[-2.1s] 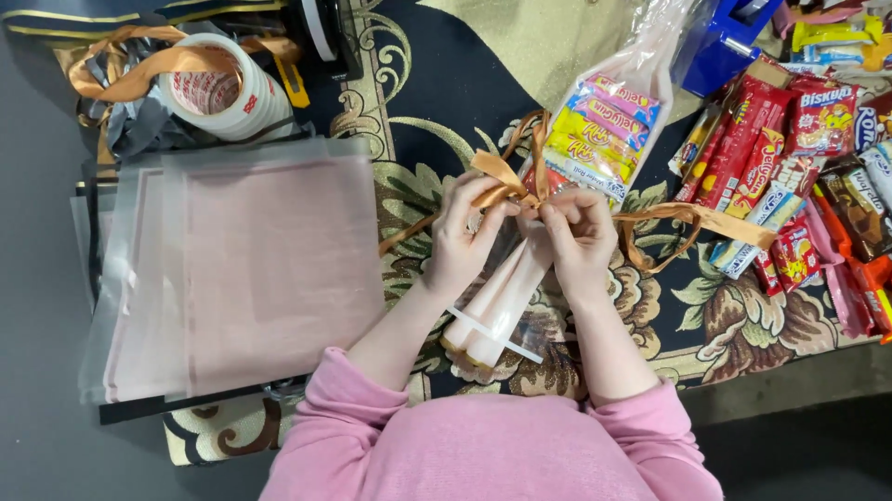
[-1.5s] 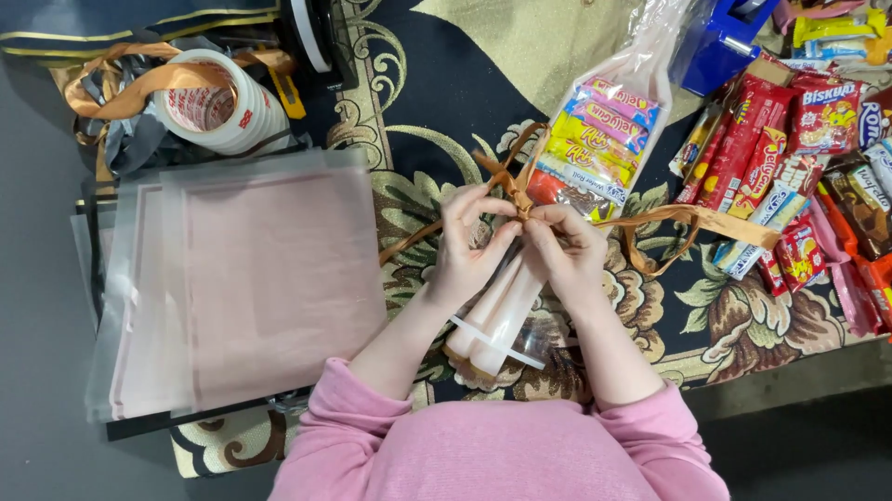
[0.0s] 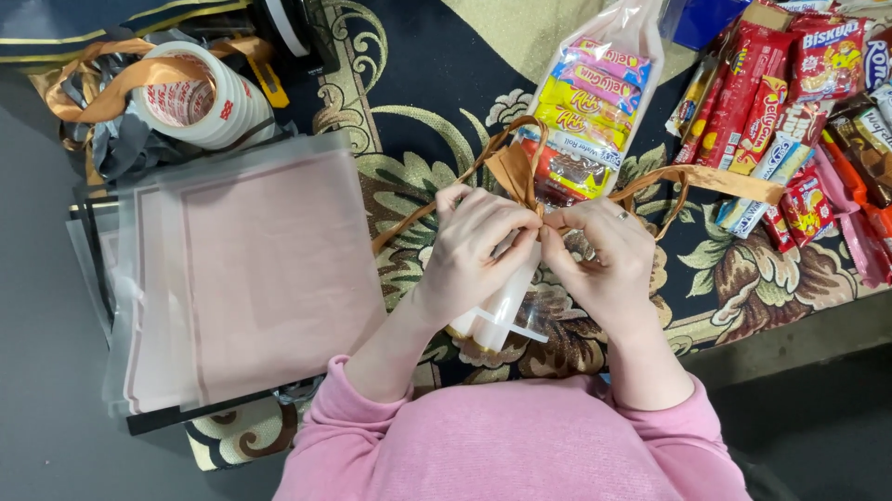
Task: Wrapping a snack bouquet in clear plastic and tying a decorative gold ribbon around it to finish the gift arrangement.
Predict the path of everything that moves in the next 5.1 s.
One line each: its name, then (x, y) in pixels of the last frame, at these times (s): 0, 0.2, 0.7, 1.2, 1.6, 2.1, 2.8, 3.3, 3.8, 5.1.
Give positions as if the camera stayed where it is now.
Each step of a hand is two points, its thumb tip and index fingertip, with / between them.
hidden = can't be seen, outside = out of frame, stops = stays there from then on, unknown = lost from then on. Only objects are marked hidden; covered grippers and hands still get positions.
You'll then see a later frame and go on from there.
gold satin ribbon: (516, 178) (527, 187) (542, 198) (542, 209) (533, 215) (526, 218) (475, 205) (512, 232) (555, 218) (328, 132)
gold satin ribbon: (662, 178) (660, 174) (657, 170) (644, 164) (630, 173) (623, 168) (630, 164) (633, 169) (693, 169) (679, 152)
left hand: (534, 226)/(541, 224) (538, 227)/(541, 228) (522, 219)/(531, 218) (537, 232)/(546, 238) (531, 249)/(522, 246) (504, 212)/(512, 227) (332, 181)/(380, 172) (314, 194)/(335, 200) (517, 261)/(511, 259) (512, 233)/(510, 197)
right hand: (544, 222)/(545, 223) (554, 220)/(551, 227) (573, 210)/(569, 210) (568, 212)/(562, 213) (558, 222)/(551, 222) (565, 209)/(557, 211) (572, 227)/(572, 215) (630, 196)/(619, 197) outside/(849, 241) (613, 169)/(601, 171)

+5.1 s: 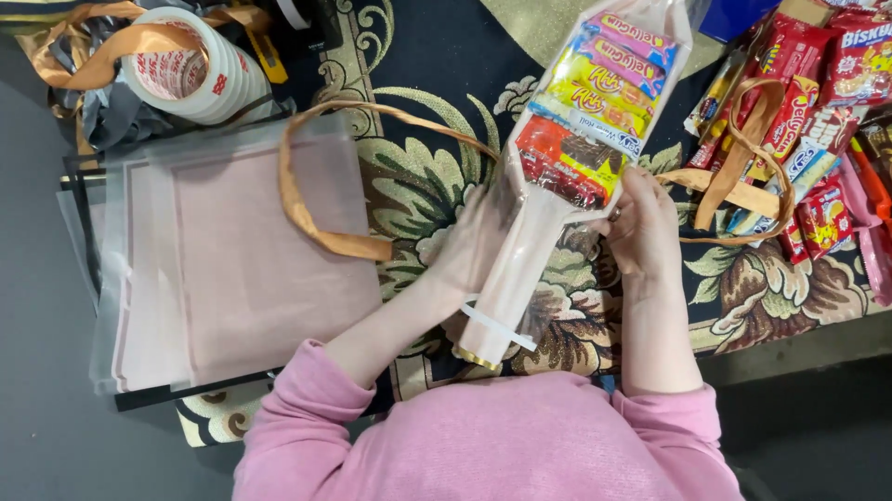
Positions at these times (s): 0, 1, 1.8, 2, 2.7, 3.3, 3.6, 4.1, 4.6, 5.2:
plastic-wrapped snack bouquet: (591, 106) (562, 108) stops
gold satin ribbon: (328, 109) (478, 114) (477, 194) (529, 231) (591, 179) (584, 191) (550, 178) (538, 227) (535, 203) (514, 201)
left hand: (515, 226)/(515, 188) (473, 118)/(479, 90) (451, 172)/(438, 185) (422, 172)/(405, 184) (603, 139)/(632, 140) (583, 211)/(555, 172) (535, 175)/(574, 166) (521, 205)/(568, 209) (520, 193)/(566, 172) (434, 139)/(460, 138)
right hand: (627, 166)/(613, 166) (586, 206)/(594, 205) (568, 250)/(566, 249) (604, 254)/(605, 252) (566, 176)/(583, 136) (572, 160)/(565, 148) (655, 197)/(629, 189) (571, 205)/(546, 195) (562, 187)/(558, 181) (617, 227)/(604, 209)

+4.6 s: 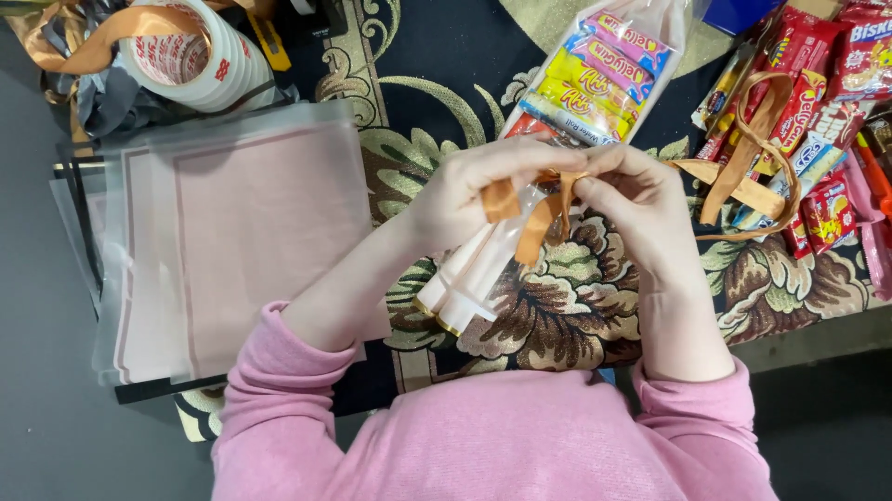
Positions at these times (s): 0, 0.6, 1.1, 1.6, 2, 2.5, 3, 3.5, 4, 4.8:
gold satin ribbon: (546, 198) (522, 196) (523, 203) (520, 205) (520, 212) (522, 214) (523, 213) (519, 212) (515, 207) (528, 218)
left hand: (536, 186)/(584, 165) (443, 132)/(470, 130) (466, 191)/(476, 176) (464, 195)/(477, 182) (464, 207)/(483, 198) (463, 185)/(475, 185) (441, 182)/(441, 186) (476, 190)/(478, 192) (448, 176)/(455, 182) (490, 202)/(492, 201)
right hand: (572, 182)/(568, 176) (626, 222)/(613, 204) (580, 242)/(579, 229) (572, 242)/(570, 238) (566, 240)/(561, 233) (576, 235)/(573, 227) (593, 253)/(590, 241) (556, 238)/(563, 229) (566, 244)/(567, 237) (553, 239)/(558, 226)

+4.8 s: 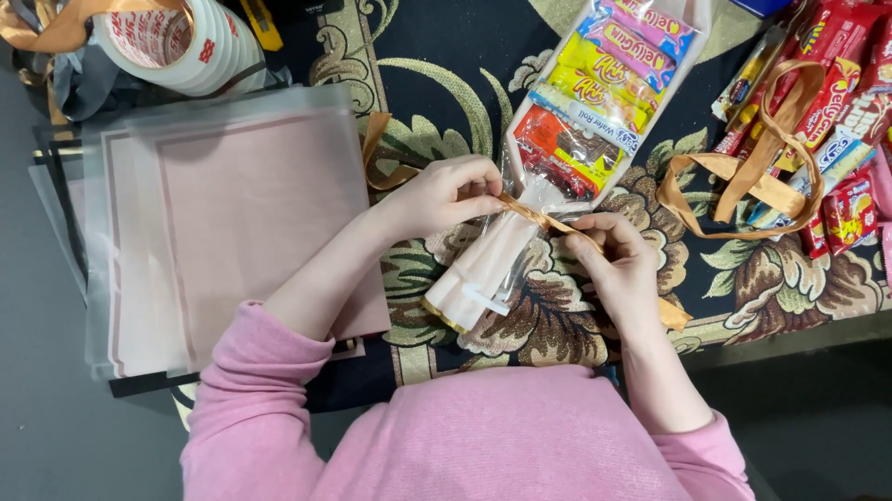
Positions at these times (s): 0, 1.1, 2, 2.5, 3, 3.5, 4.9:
gold satin ribbon: (535, 216) (528, 206) (530, 209) (549, 221) (559, 211) (557, 199) (557, 216)
left hand: (496, 198)/(498, 197) (472, 179)/(466, 189) (468, 178)/(461, 191) (526, 200)/(536, 214) (549, 211)/(565, 194) (564, 214)/(575, 195) (553, 222)/(559, 218)
right hand: (561, 239)/(566, 224) (592, 240)/(595, 239) (609, 242)/(611, 243) (611, 237)/(604, 237) (575, 220)/(565, 210) (569, 209)/(566, 191) (550, 213)/(563, 192)

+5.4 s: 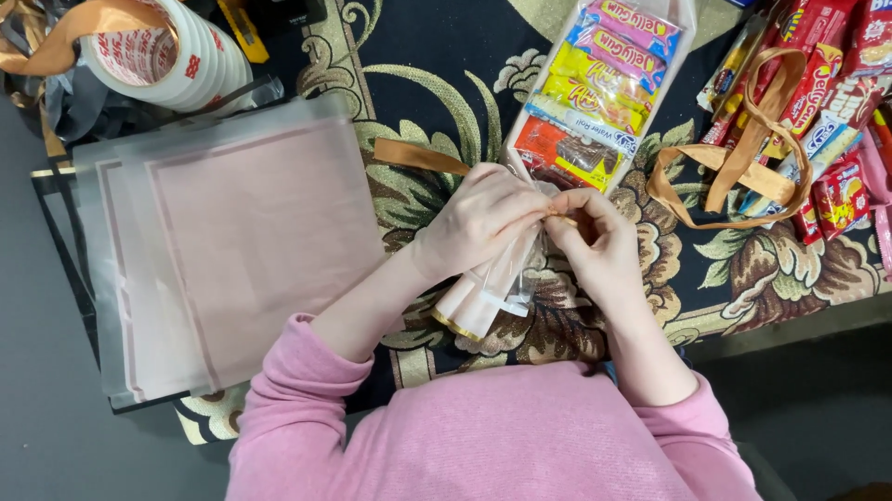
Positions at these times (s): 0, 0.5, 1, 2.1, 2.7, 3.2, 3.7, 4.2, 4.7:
left hand: (543, 213)/(551, 206) (529, 210)/(521, 204) (515, 205)/(515, 209) (503, 201)/(503, 204) (496, 197)/(491, 203) (499, 212)/(501, 215) (507, 222)/(512, 213) (522, 220)/(513, 223) (504, 206)/(491, 218)
right hand: (549, 219)/(547, 210) (592, 220)/(592, 222) (561, 233)/(570, 225) (579, 241)/(587, 244) (606, 237)/(607, 246) (588, 247)/(596, 234) (580, 246)/(583, 240) (597, 235)/(590, 233) (605, 241)/(605, 246)

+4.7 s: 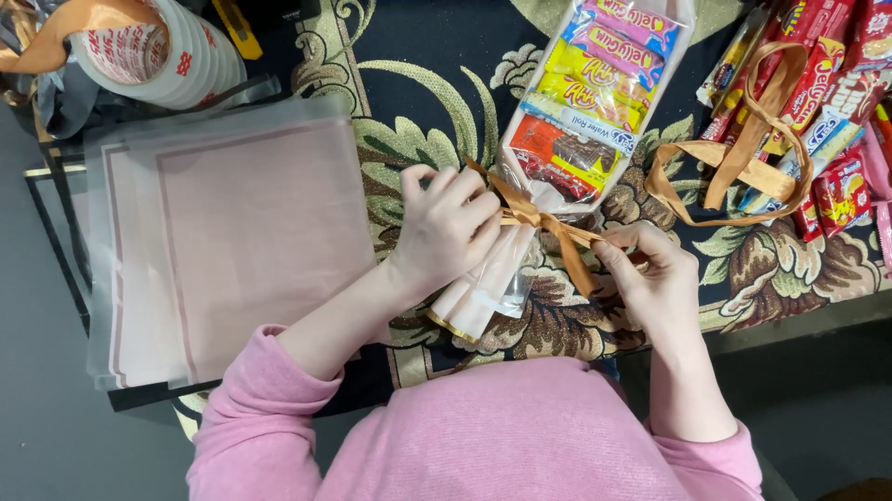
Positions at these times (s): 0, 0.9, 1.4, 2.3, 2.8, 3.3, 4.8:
plastic-wrapped snack bouquet: (585, 99) (585, 99) (587, 109) (509, 80) (348, 50) (516, 38) (584, 104)
gold satin ribbon: (542, 220) (530, 225) (535, 224) (299, 214) (64, 81) hidden hidden
left hand: (498, 204)/(485, 217) (472, 191)/(467, 198) (518, 160)/(508, 126) (365, 149)/(407, 102) (269, 106)/(340, 44) outside (460, 200)/(469, 185)
right hand: (601, 240)/(601, 245) (592, 255)/(596, 259) (634, 154)/(634, 138) (549, 168)/(553, 95) (439, 226)/(446, 177) (708, 95)/(609, 50) (627, 199)/(613, 193)

